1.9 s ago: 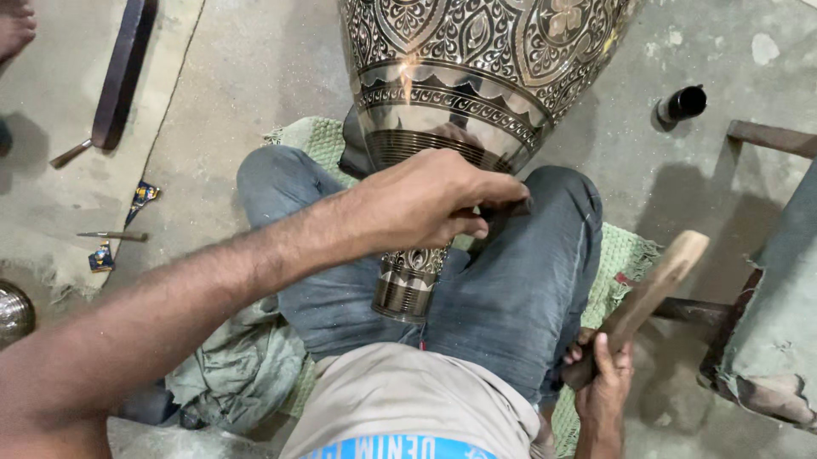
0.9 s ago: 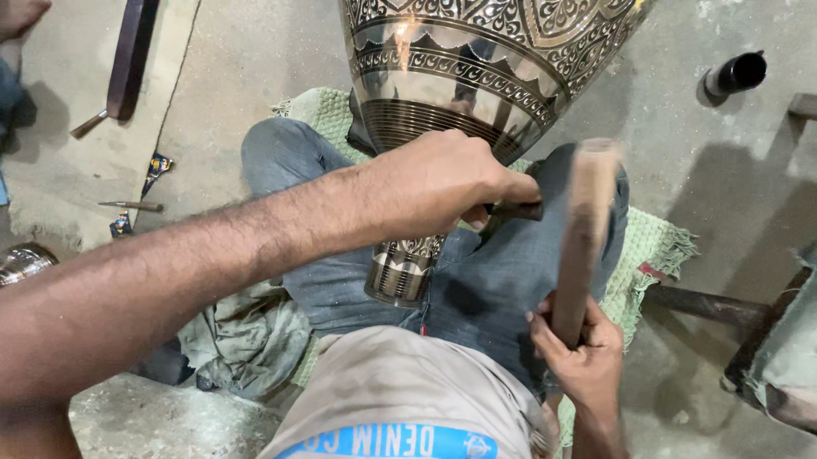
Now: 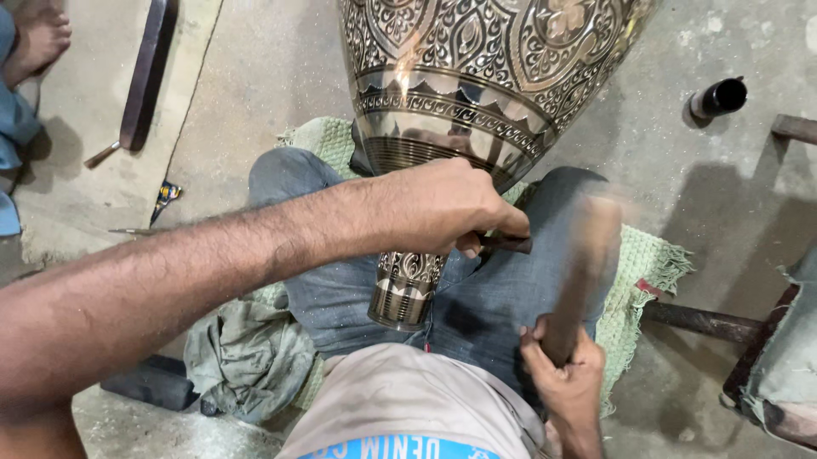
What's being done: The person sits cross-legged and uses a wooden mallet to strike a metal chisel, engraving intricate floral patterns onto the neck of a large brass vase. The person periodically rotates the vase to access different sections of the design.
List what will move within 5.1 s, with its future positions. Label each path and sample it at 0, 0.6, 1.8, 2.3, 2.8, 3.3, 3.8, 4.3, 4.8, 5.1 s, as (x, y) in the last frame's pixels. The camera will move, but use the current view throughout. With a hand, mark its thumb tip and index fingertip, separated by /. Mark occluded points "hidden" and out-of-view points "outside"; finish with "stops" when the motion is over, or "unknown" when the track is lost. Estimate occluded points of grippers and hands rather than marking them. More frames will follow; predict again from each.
flat wooden mallet stick: (581, 283) (611, 305) (561, 328) (539, 355) (612, 417) (555, 359) (592, 324) (637, 192) (467, 111) (463, 130)
small metal chisel: (503, 242) (499, 249) (486, 284) (477, 291) (475, 292) (471, 291) (417, 239) (366, 190) (364, 195) (364, 199)
left hand: (475, 249)/(516, 231) (464, 264)/(517, 244) (450, 278)/(506, 292) (444, 277)/(486, 292) (444, 276)/(478, 284) (440, 274)/(484, 289) (479, 241)/(519, 258) (382, 207)/(369, 166) (386, 208)/(365, 174) (384, 215)/(374, 190)
right hand: (522, 337)/(536, 335) (503, 333)/(516, 343) (500, 339)/(529, 337) (493, 333)/(506, 336) (499, 329)/(527, 334) (499, 334)/(525, 336) (514, 320)/(527, 321) (617, 296)/(629, 252) (601, 128)/(497, 46) (551, 103)/(454, 67)

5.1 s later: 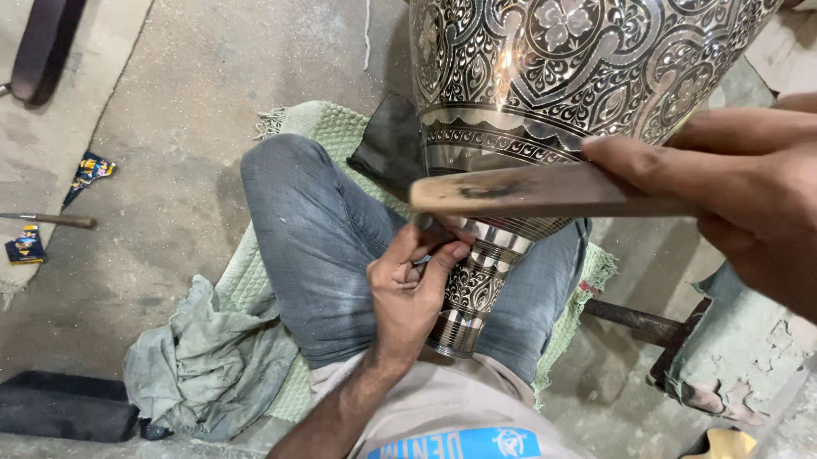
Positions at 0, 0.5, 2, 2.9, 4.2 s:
flat wooden mallet stick: (581, 191) (552, 205) (547, 228) (504, 239) (627, 300)
small metal chisel: (437, 228) hidden hidden hidden (548, 274)
left hand: (458, 247)/(451, 221) (460, 249)/(452, 231) (460, 257)/(457, 250) (461, 266)/(449, 268) (505, 274)/(576, 264)
right hand: (675, 189)/(594, 136) (639, 208)/(560, 152) (662, 233)/(569, 169) (647, 274)/(547, 188) (574, 362)/(589, 344)

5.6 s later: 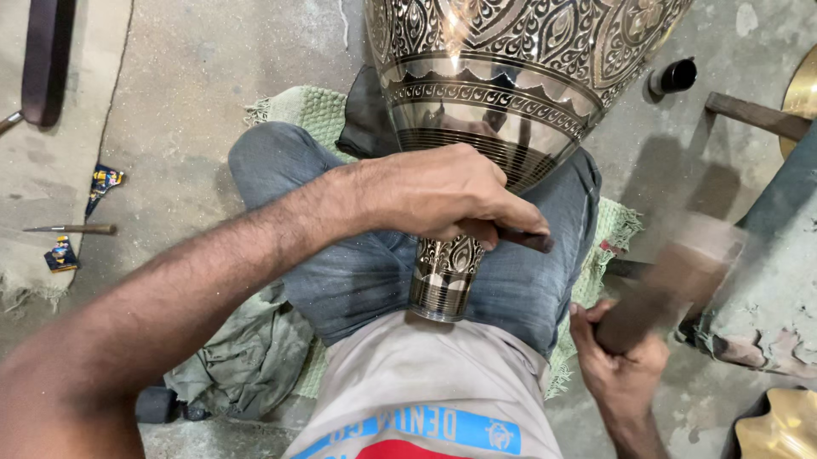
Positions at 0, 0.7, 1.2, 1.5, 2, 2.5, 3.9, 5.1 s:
flat wooden mallet stick: (664, 287) (579, 272) (637, 259) (639, 209) (598, 199) (580, 205) (643, 242) (537, 247)
small metal chisel: (517, 237) (508, 243) (541, 197) (522, 215) (514, 207) hidden (441, 250) hidden
left hand: (492, 250)/(546, 228) (486, 242)/(533, 228) (513, 220)/(546, 175) (513, 223)/(536, 195) (507, 219)/(521, 195) (509, 224)/(504, 214) (449, 261)/(441, 223) (450, 278)/(443, 269)
right hand: (571, 311)/(591, 313) (572, 315)/(594, 310) (541, 296)/(555, 285) (581, 279)/(603, 243) (652, 240)/(671, 204) (646, 229)/(658, 211) (566, 274)/(583, 255) (642, 242)/(630, 218)

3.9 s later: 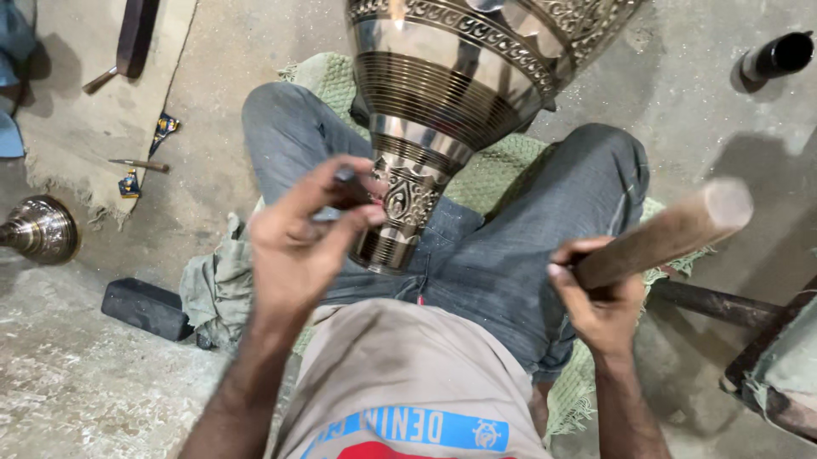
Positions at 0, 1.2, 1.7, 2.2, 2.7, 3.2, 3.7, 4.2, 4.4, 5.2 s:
flat wooden mallet stick: (661, 238) (463, 198) (487, 202) (499, 170) (502, 206) (509, 206) (534, 221) (659, 218) (559, 120) (365, 113)
small metal chisel: (357, 189) hidden hidden (397, 219) hidden hidden hidden (329, 180) (331, 188) (337, 194)
left hand: (368, 204)/(357, 157) (382, 231)/(368, 216) (390, 230)/(382, 222) (412, 233)/(400, 214) (415, 232)/(403, 207) (410, 240)/(410, 220) (413, 242)/(416, 207) (347, 198)/(329, 158) (350, 199)/(329, 167) (355, 204)/(337, 184)
right hand: (556, 268)/(580, 247) (598, 205)/(573, 166) (607, 218)/(600, 182) (596, 225)/(599, 187) (600, 204)/(593, 193) (630, 236)/(619, 218) (619, 248)/(621, 235) (549, 273)/(559, 243) (600, 225)/(589, 129) (454, 76)/(368, 55)

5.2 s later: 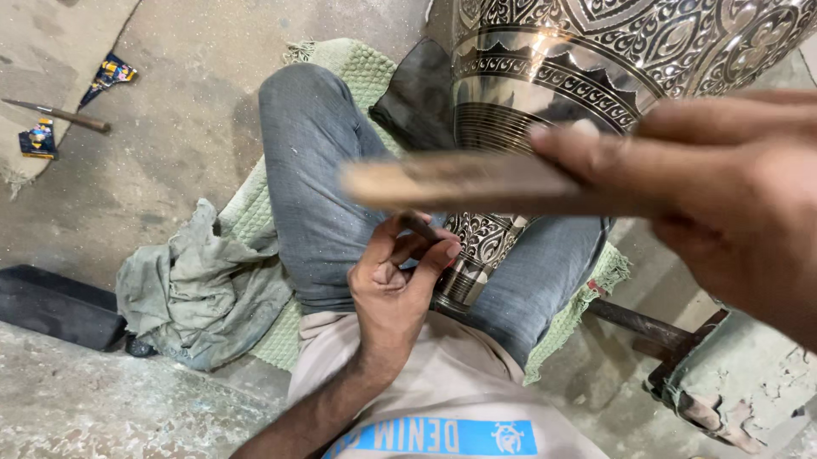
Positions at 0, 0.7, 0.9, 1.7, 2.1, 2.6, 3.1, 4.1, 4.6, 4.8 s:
flat wooden mallet stick: (523, 185) (496, 178) (516, 137) (561, 220) (550, 230) (537, 203) (526, 218) (663, 358) (598, 344) (545, 347)
small metal chisel: (426, 232) (439, 240) (437, 242) (449, 244) (454, 243) (461, 241) (464, 248) (546, 287) (536, 305) (535, 310)
left hand: (447, 246)/(427, 221) (458, 257)/(447, 234) (454, 253)/(443, 226) (458, 254)/(451, 238) (460, 260)/(463, 240) (468, 260)/(465, 234) (474, 261)/(474, 243) (519, 300)/(573, 277) (506, 299)/(558, 306) (503, 304)/(556, 316)
right hand: (633, 185)/(555, 142) (631, 213)/(568, 141) (666, 204)/(605, 122) (660, 231)/(595, 162) (671, 267)/(619, 193) (660, 272)/(593, 187) (648, 284)/(601, 186) (543, 344)/(568, 343) (514, 366)/(525, 360) (511, 364)/(522, 365)

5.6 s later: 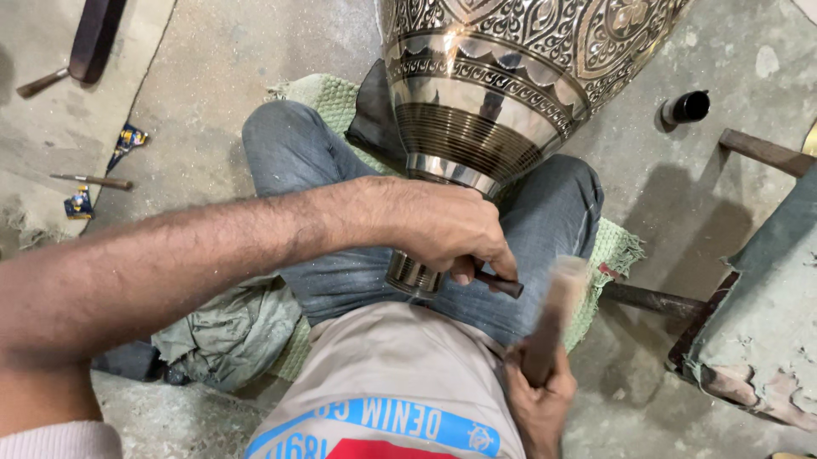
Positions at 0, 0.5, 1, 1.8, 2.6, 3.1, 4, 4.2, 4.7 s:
large engraved brass vase: (504, 64) (504, 64) (504, 64) (504, 64) (504, 64) (504, 64) outside stops
flat wooden mallet stick: (551, 321) (552, 318) (627, 323) (651, 301) (621, 269) (663, 305) (613, 253) stops
small metal chisel: (495, 282) (495, 275) (493, 268) (479, 257) (269, 156) (231, 182) (368, 229) (372, 222) (380, 219)
left hand: (459, 283)/(500, 284) (462, 282)/(507, 273) (462, 277)/(510, 263) (458, 272)/(495, 247) (295, 170)/(287, 146) (260, 173)/(253, 153) (355, 192)/(371, 197) (350, 190)/(387, 207) (354, 186)/(400, 203)
right hand: (505, 356)/(519, 347) (521, 351)/(536, 346) (534, 343)/(548, 340) (554, 333)/(570, 323) (556, 305)/(580, 285) (579, 305)/(616, 292) (602, 252)/(649, 228) (553, 159)/(608, 99) (512, 80)/(517, 68)

